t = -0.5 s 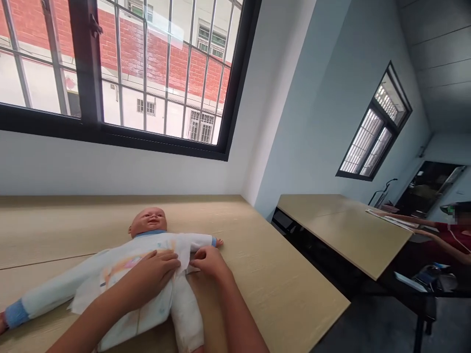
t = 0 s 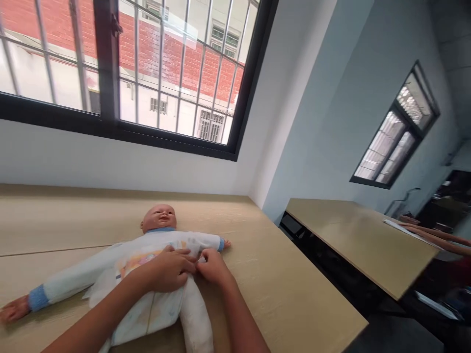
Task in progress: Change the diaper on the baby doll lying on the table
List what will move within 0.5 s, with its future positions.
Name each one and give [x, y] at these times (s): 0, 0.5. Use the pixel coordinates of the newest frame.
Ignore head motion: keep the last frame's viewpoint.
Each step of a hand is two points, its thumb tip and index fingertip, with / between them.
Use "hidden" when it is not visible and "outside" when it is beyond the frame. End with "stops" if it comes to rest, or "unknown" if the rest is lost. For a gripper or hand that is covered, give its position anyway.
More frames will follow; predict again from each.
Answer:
white patterned diaper: [146, 290] [158, 291]
left hand: [183, 275]/[193, 282] [195, 278]/[197, 273]

